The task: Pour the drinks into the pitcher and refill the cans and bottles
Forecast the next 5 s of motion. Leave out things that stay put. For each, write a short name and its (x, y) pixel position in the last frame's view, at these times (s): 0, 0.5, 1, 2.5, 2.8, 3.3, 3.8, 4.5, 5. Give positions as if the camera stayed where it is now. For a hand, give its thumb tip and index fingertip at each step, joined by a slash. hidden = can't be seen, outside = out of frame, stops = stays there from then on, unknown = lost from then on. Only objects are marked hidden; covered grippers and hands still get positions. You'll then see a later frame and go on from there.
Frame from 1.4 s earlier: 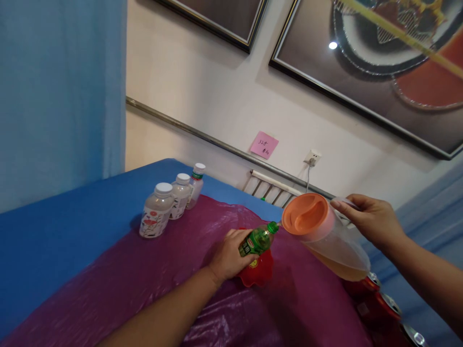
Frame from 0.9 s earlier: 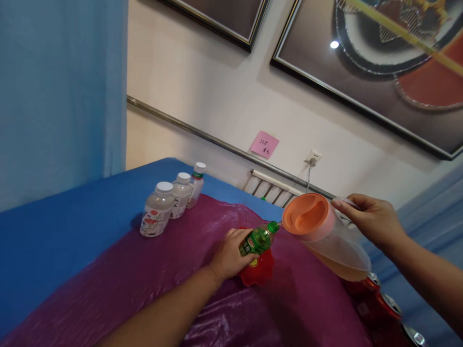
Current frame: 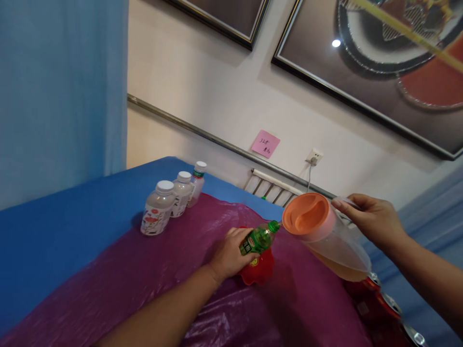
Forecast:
clear pitcher with orange lid: (328, 238) (328, 238) (328, 238) hidden (315, 260) (317, 264) (316, 257) stops
green plastic bottle: (258, 240) (258, 240) (257, 240) (253, 237) (251, 233) (253, 234) (261, 237) (327, 286) (396, 273)
left hand: (255, 257)/(258, 232) (256, 256)/(258, 232) (256, 258)/(257, 233) (254, 245)/(249, 225) (254, 239)/(247, 223) (255, 241)/(245, 223) (262, 246)/(251, 224) (273, 276)/(271, 243) (263, 247)/(259, 237)

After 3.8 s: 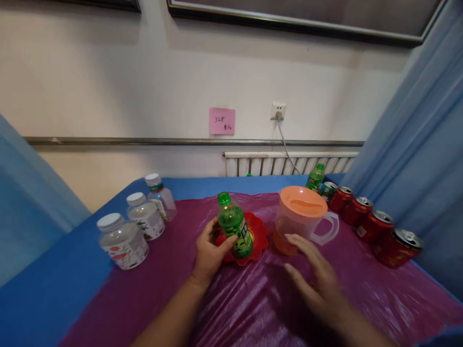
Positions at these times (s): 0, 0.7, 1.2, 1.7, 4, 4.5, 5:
green plastic bottle: (235, 227) (294, 253) (368, 201) (324, 187) (327, 190) stops
clear bottle with colorful floral label: (124, 243) (124, 243) hidden hidden (121, 257) (123, 262) (224, 278)
white bottle cap: (109, 222) (109, 222) hidden hidden (108, 233) (154, 224) (256, 239)
left hand: (236, 235)/(224, 217) (253, 259)/(248, 226) (241, 234)/(238, 225) (240, 233)/(237, 225) unknown
right hand: (290, 266)/(290, 241) (291, 269)/(298, 237) (362, 198)/(373, 197) (319, 185)/(327, 186) (94, 251)/(100, 233) (133, 238)/(146, 221) (252, 249)/(255, 232)

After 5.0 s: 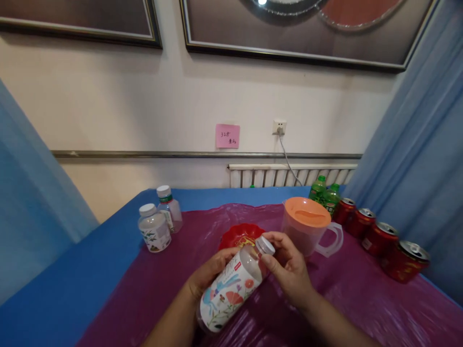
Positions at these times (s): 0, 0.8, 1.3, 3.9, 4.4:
clear bottle with colorful floral label: (233, 287) (240, 288) (240, 288) (208, 221) (211, 214)
white bottle cap: (265, 247) (269, 252) (272, 253) hidden (190, 275)
left hand: (236, 267)/(252, 267) (241, 288)/(260, 264) (243, 290)/(260, 264) (217, 225)/(202, 214) (223, 217)/(207, 206)
right hand: (262, 255)/(264, 239) (269, 252)/(266, 236) (270, 252)/(265, 243) outside outside

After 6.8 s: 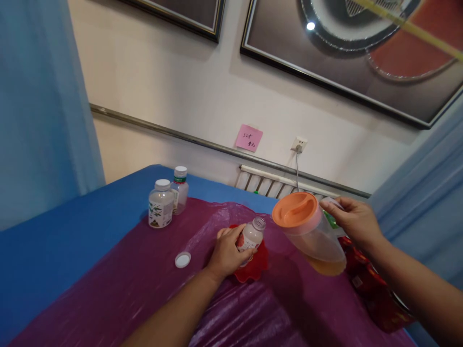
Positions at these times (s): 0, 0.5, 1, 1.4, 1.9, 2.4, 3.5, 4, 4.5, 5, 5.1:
right hand: (319, 202)/(329, 214) (311, 198)/(323, 209) (307, 197)/(324, 208) stops

